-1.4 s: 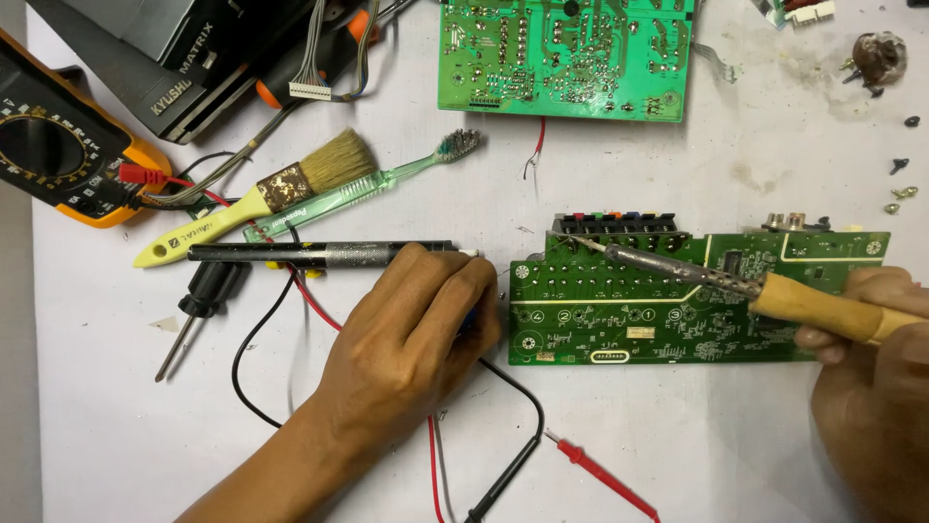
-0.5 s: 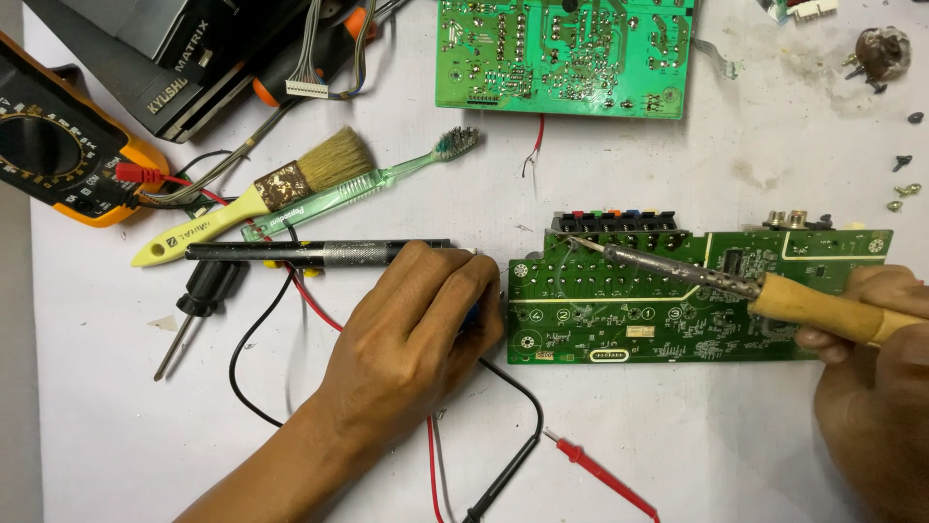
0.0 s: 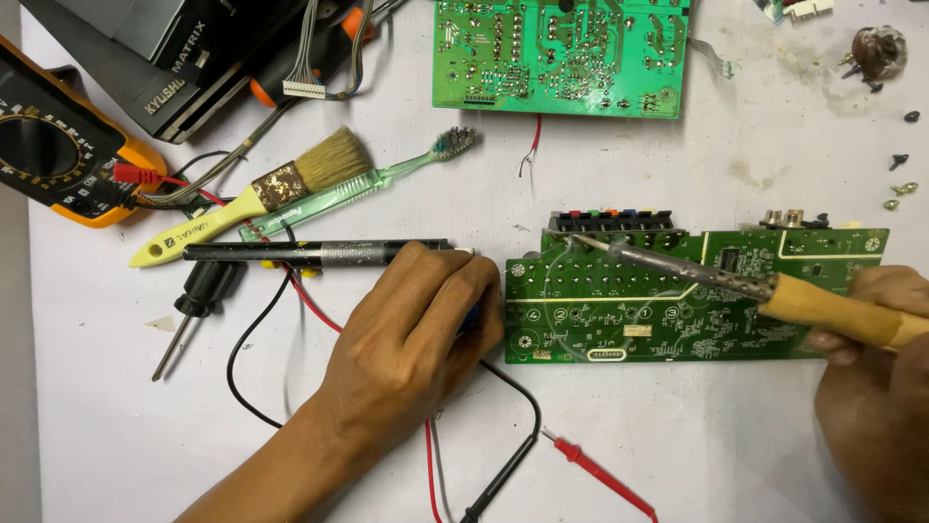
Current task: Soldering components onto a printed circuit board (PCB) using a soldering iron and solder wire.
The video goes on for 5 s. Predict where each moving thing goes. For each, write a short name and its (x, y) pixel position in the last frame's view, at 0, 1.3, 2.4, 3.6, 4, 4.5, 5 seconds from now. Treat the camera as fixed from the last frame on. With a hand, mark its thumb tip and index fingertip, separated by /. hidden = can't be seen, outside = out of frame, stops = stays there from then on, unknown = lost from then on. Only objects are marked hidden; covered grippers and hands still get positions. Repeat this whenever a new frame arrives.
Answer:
blue spool of solder wire: (470, 320) (475, 321) (477, 316) (501, 315) stops
left hand: (489, 272)/(490, 275) (490, 277)/(494, 276) (501, 269)/(503, 273) (517, 269)/(521, 265) stops
right hand: (875, 303)/(860, 315) (858, 322)/(867, 334) (859, 331)/(855, 322) (870, 314)/(882, 325) (895, 305)/(885, 313) (888, 308)/(884, 314) (902, 304)/(871, 324)

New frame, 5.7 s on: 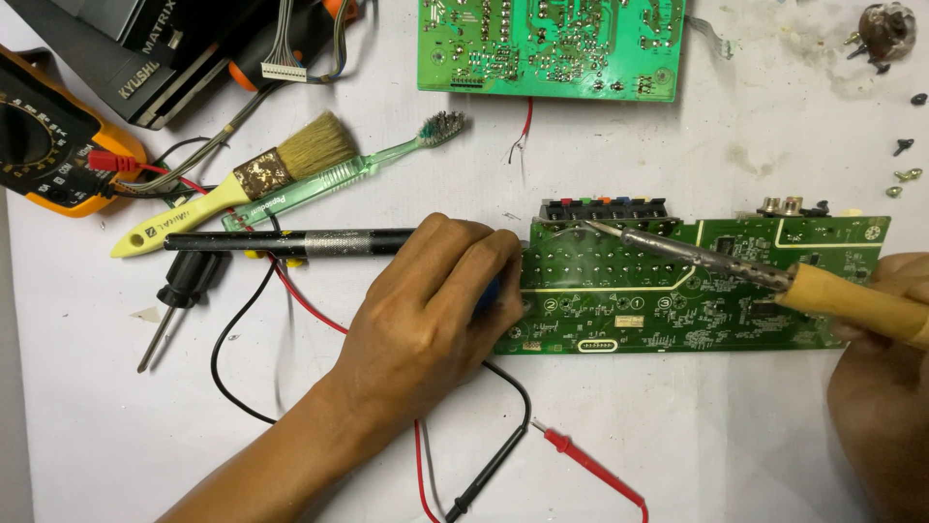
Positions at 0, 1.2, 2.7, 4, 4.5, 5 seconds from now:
wooden-handled soldering iron: (806, 289) (790, 290) (888, 246) (917, 302) (867, 289) (874, 286)
blue spool of solder wire: (488, 295) (500, 293) (482, 309) (559, 418) (554, 426) (527, 423)
left hand: (512, 250)/(514, 245) (516, 249)/(524, 243) (541, 272)/(532, 265) (631, 439)/(623, 370) (619, 429)/(609, 426) (592, 411)/(593, 401)
right hand: (882, 291)/(875, 315) (878, 301)/(895, 313) outside/(918, 280) (869, 441)/(799, 327) (847, 427)/(816, 297) outside

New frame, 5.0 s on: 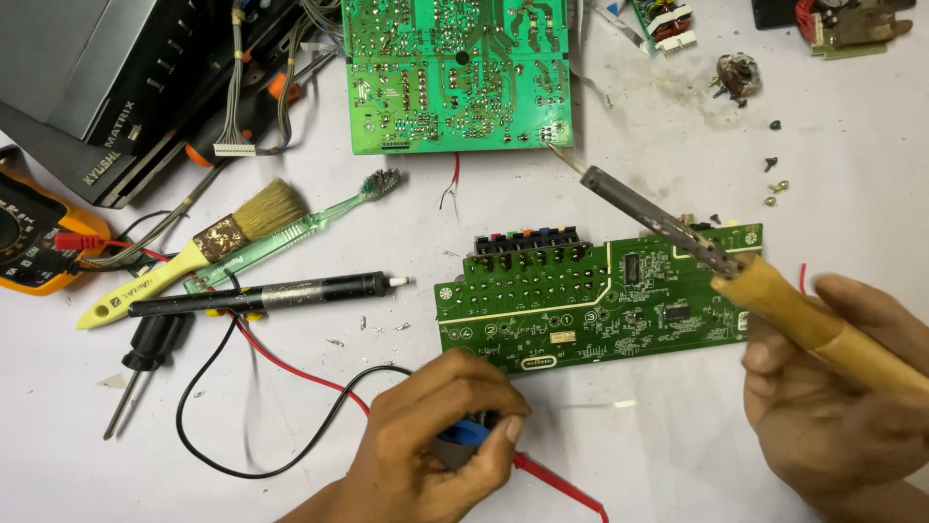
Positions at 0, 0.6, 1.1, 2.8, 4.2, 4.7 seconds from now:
wooden-handled soldering iron: (755, 285) (694, 275) (599, 390) hidden (702, 326) (705, 330)
blue spool of solder wire: (464, 439) (356, 340) (535, 487) (392, 332) (399, 334) (406, 332)
left hand: (519, 421)/(523, 412) (401, 312)/(403, 307) (593, 494)/(578, 484) (433, 317)/(430, 312) stops
right hand: (916, 417)/(827, 284) (773, 312)/(770, 284) (665, 459)/(674, 431) unknown

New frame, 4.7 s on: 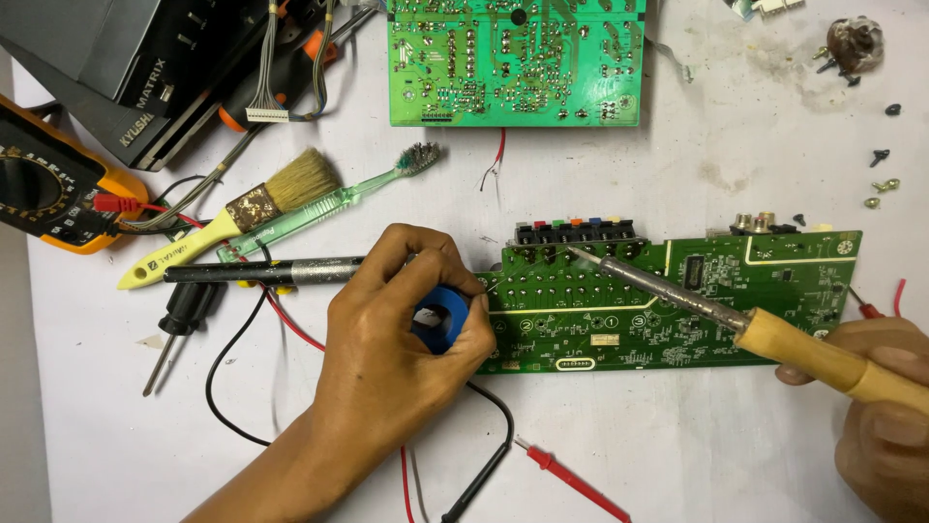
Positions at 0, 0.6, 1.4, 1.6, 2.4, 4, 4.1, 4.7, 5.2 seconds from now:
wooden-handled soldering iron: (764, 336) (780, 343) (761, 342) (760, 344) (761, 343) hidden (887, 209) (871, 261) (880, 250)
blue spool of solder wire: (438, 320) (441, 320) (445, 321) (443, 322) (444, 323) (422, 341) (430, 351) (423, 370) (405, 354)
left hand: (473, 304)/(470, 297) (477, 303)/(476, 294) (476, 306)/(476, 299) (475, 304)/(477, 298) (478, 304)/(476, 299) (490, 317)/(487, 310) (496, 326)/(488, 328) (478, 343)/(469, 342) (458, 336)/(455, 323)
right hand: (877, 393)/(876, 337) (908, 358)/(828, 382) (878, 389)/(888, 350) (871, 394)/(888, 349) (875, 356)/(825, 366) unknown

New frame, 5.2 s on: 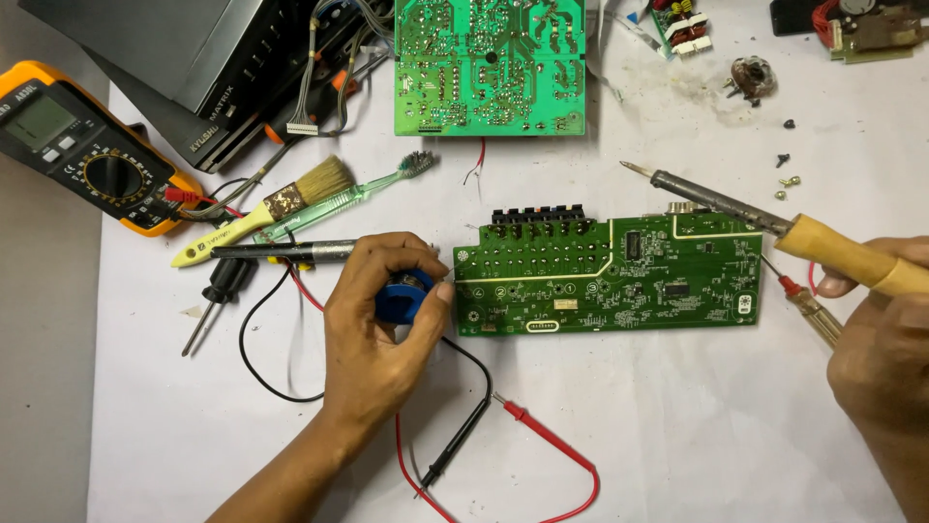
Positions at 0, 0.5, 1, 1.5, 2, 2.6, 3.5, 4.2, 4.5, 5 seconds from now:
wooden-handled soldering iron: (803, 238) (786, 262) (779, 284) (741, 284) (720, 285) (716, 278) (713, 260) (714, 262) (717, 262) (725, 267)
blue spool of solder wire: (402, 296) (390, 289) (392, 294) (433, 288) (454, 289) (464, 293) stops
left hand: (443, 284)/(441, 274) (429, 267)/(434, 260) (436, 275)/(429, 273) (462, 265)/(465, 262) (478, 260)/(483, 252) (483, 260)/(489, 255) stops
right hand: (928, 282)/(863, 266) (884, 285)/(829, 306) (870, 312)/(823, 329) (840, 310)/(784, 323) (828, 330)/(817, 296) (820, 301)/(778, 312) (825, 268)/(790, 255) (821, 269)/(790, 257) (828, 270)/(783, 281) (837, 271)/(796, 266)

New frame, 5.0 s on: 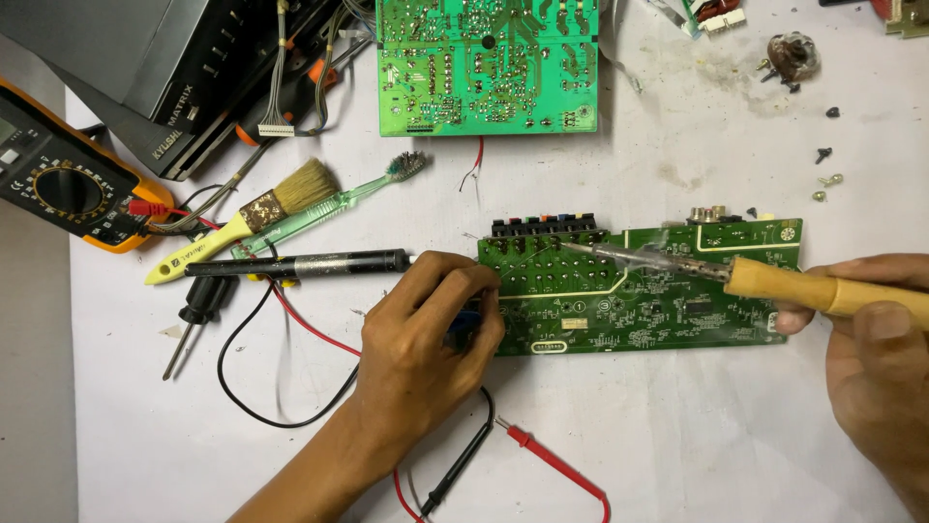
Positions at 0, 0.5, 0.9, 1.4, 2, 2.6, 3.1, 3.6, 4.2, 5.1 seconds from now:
blue spool of solder wire: (464, 324) (468, 323) (469, 323) (470, 324) (477, 324) (460, 301) (466, 298) stops
left hand: (486, 287)/(492, 286) (489, 286)/(495, 285) (490, 285)/(496, 283) (492, 283)/(498, 281) (496, 281)/(503, 282) (485, 275)/(494, 272) (485, 268)/(495, 269) stops
right hand: (884, 291)/(832, 277) (869, 296)/(808, 311) (870, 291)/(807, 302) (873, 288)/(824, 269) (870, 288)/(823, 272) (897, 289)/(840, 273) (877, 278)/(816, 286) (875, 284)/(826, 265) (869, 281)/(820, 272) (872, 282)/(819, 278)

